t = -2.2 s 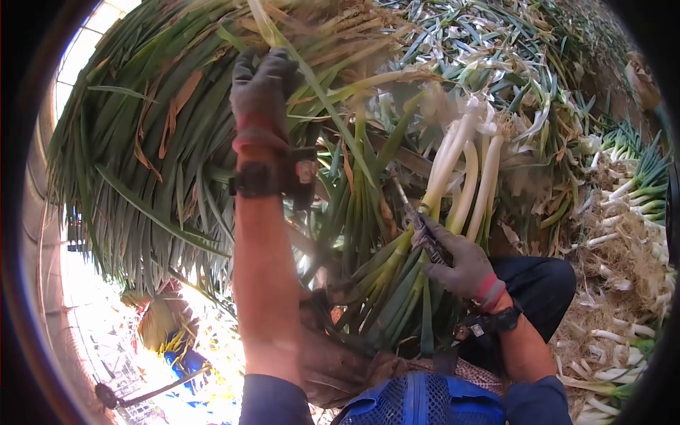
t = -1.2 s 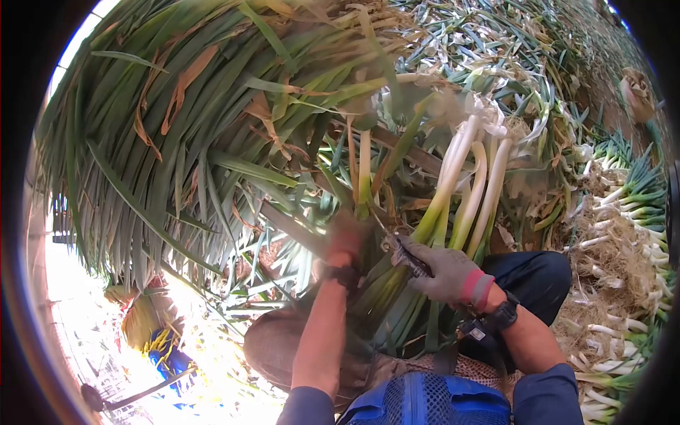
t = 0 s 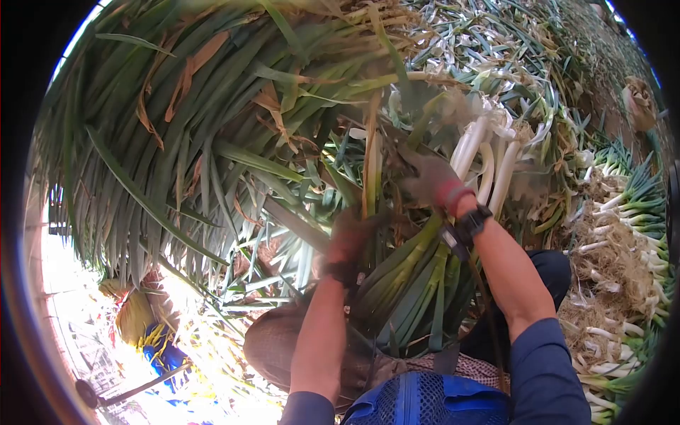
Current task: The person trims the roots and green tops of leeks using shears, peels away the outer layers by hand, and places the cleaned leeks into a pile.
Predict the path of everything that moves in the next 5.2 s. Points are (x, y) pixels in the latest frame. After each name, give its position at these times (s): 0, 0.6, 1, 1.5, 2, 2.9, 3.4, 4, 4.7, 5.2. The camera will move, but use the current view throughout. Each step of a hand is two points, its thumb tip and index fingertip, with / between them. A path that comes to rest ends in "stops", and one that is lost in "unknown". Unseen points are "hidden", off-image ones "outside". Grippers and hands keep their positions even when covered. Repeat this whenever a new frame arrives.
metal trimming tool: (397, 151) (405, 165) (421, 206) (439, 220) (442, 161) (435, 91) (433, 106) (451, 105) (427, 91) (434, 92)
single long leek: (370, 191) (369, 208) (370, 203) (416, 201) (392, 209) stops
small bunch of leeks: (340, 91) (340, 91) (340, 91) (340, 91) (340, 91) (364, 81) (367, 84) (366, 99) (356, 97) (357, 99)
left hand: (384, 217)/(372, 211) (383, 241)/(379, 236) (382, 240)/(381, 241) (412, 243)/(406, 249) (356, 149)/(349, 140) (353, 83)/(354, 79) (361, 89)/(359, 88) (362, 101)/(360, 100) (350, 105)/(346, 100) (355, 110)/(350, 105)
right hand: (406, 180)/(402, 156) (410, 200)/(411, 162) (429, 240)/(427, 194) (451, 254)/(451, 209) (442, 196)/(449, 153) (421, 95)/(426, 88) (430, 116)/(437, 103) (448, 126)/(456, 103) (418, 97)/(422, 94) (422, 97)/(431, 90)

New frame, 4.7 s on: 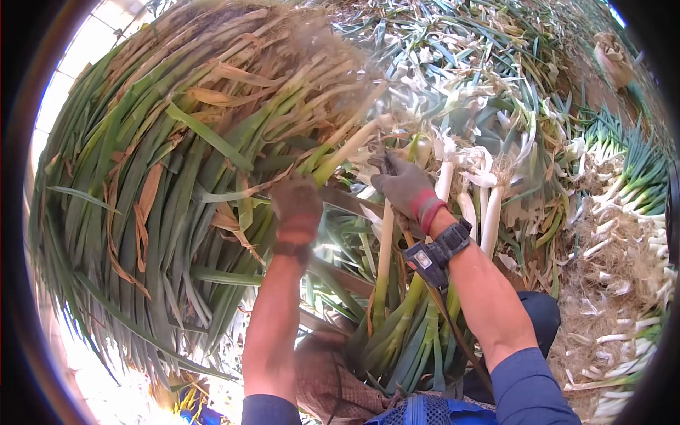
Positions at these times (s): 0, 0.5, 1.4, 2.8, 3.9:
metal trimming tool: (387, 163) (396, 158) (354, 188) (362, 263) (383, 248)
small bunch of leeks: (319, 170) (319, 173) (318, 181) (326, 260) (359, 281)
left hand: (311, 192)/(306, 187) (317, 198)/(311, 192) (311, 196)/(296, 185) (327, 285)/(308, 277) (361, 306)/(344, 299)
right hand: (376, 177)/(383, 163) (382, 172)/(393, 153) (348, 210)/(355, 172) (363, 292)/(365, 246) (389, 274)/(391, 227)

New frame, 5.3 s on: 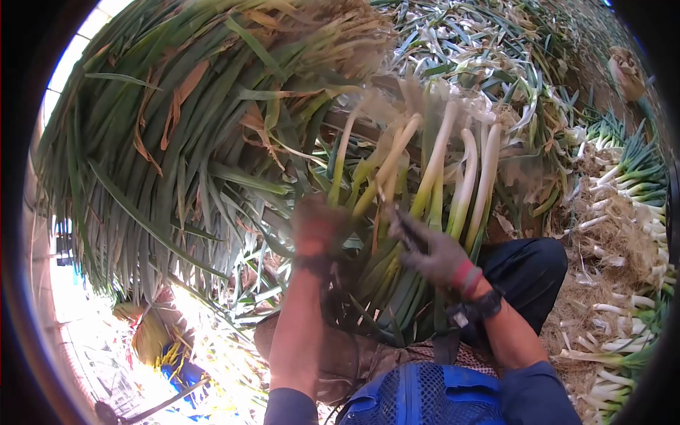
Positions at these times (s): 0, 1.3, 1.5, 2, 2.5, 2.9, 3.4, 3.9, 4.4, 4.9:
metal trimming tool: (397, 221) (424, 192) (433, 204) (588, 209) hidden hidden hidden hidden hidden hidden
small bunch of leeks: (351, 202) (374, 176) (348, 172) (196, 176) hidden (339, 414) outside (310, 386) (410, 387) (461, 357)
clump of pale leek peelings: hidden hidden hidden hidden hidden (546, 111) (529, 305) (593, 92) hidden hidden
left hand: (342, 210)/(335, 201) (389, 188)/(355, 170) (361, 186)/(339, 180) (240, 184)/(216, 163) outside/(190, 382) (334, 417)/(320, 373) (367, 422)/(367, 381) (332, 392)/(304, 352) (409, 354)/(388, 346) (450, 384)/(451, 357)
right hand: (405, 256)/(404, 208) (427, 229)/(435, 184) (440, 246)/(442, 194) (583, 229)/(606, 184) unknown

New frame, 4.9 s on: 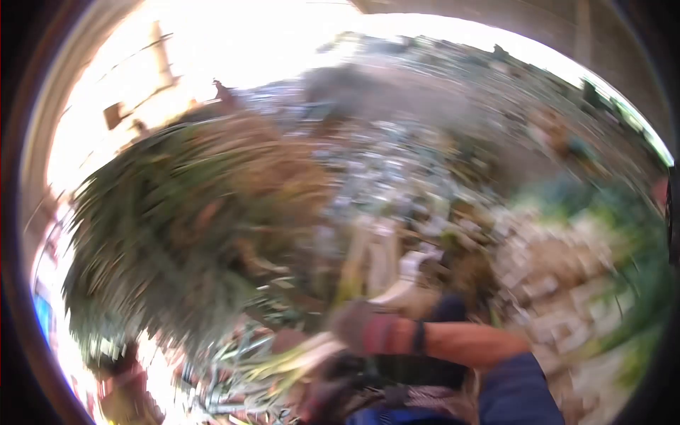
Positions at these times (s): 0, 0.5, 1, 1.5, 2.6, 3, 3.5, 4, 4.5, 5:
small bunch of leeks: (345, 335) (464, 253) (628, 256) (604, 244) hidden hidden hidden hidden hidden hidden
bunch of thick white-stemmed leeks: (367, 282) (367, 282) (367, 282) (367, 282) (381, 297) (380, 299) (378, 296) (376, 292) (370, 293) (362, 289)
left hand: (361, 378)/(359, 361) (399, 305)/(393, 269) (380, 316)/(378, 307) (374, 312)/(369, 305) (380, 306)/(371, 299) (384, 312)/(372, 302) (381, 310)/(371, 302) (379, 308)/(371, 304) (360, 291)/(349, 284) (358, 288)/(357, 282)
right hand: (343, 337)/(347, 331) (443, 263)/(449, 248) (613, 253)/(610, 261) (585, 249)/(584, 255) (401, 280)/(403, 283) (408, 281)/(411, 281) (392, 282)/(404, 284) (383, 278)/(381, 280) (376, 281)/(374, 281) (371, 284)/(371, 282)

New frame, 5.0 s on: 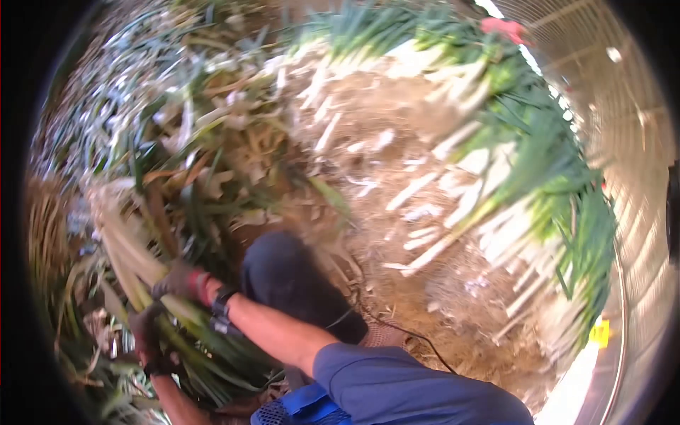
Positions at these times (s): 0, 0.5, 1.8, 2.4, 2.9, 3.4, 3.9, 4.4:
bunch of thick white-stemmed leeks: (159, 292) (154, 356) outside outside outside outside outside outside
clump of pale leek peelings: hidden hidden (96, 400) (123, 415) (57, 309) (44, 208) hidden hidden
left hand: (153, 306)/(148, 294) (163, 374)/(136, 339) outside outside outside outside outside outside
right hand: (158, 293)/(157, 284) (154, 371)/(135, 333) outside outside/(107, 403) (60, 298)/(60, 301) (56, 256)/(58, 256) unknown

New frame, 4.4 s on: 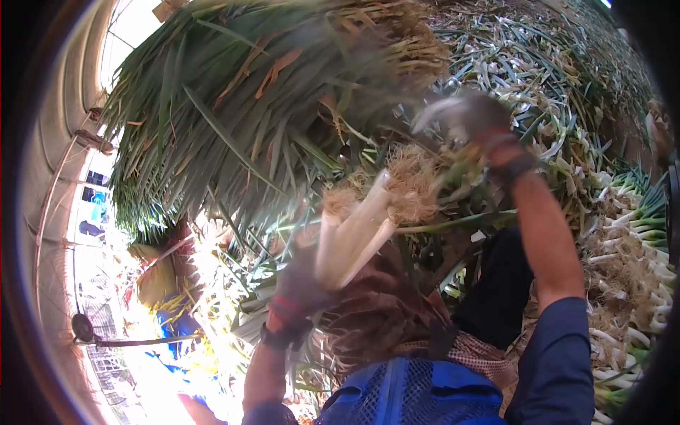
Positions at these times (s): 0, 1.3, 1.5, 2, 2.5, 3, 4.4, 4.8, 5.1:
bunch of thick white-stemmed leeks: (331, 274) (301, 265) (337, 249) (333, 271) (348, 266) (400, 260) hidden hidden hidden
loose green leek leaf: (457, 223) (501, 64) hidden hidden hidden hidden hidden hidden hidden
left hand: (345, 294)/(320, 245) (325, 281)/(302, 252) (360, 264)/(327, 223) (381, 265)/(364, 221) (421, 293)/(410, 261) (395, 291)/(408, 285) (567, 249)/(567, 236) (420, 203)/(422, 205) (435, 224)/(435, 223)
right hand: (448, 116)/(459, 113) (518, 38)/(526, 16) (438, 144)/(430, 91) (403, 258)/(394, 220) (426, 249)/(414, 223) (406, 271)/(413, 245) unknown

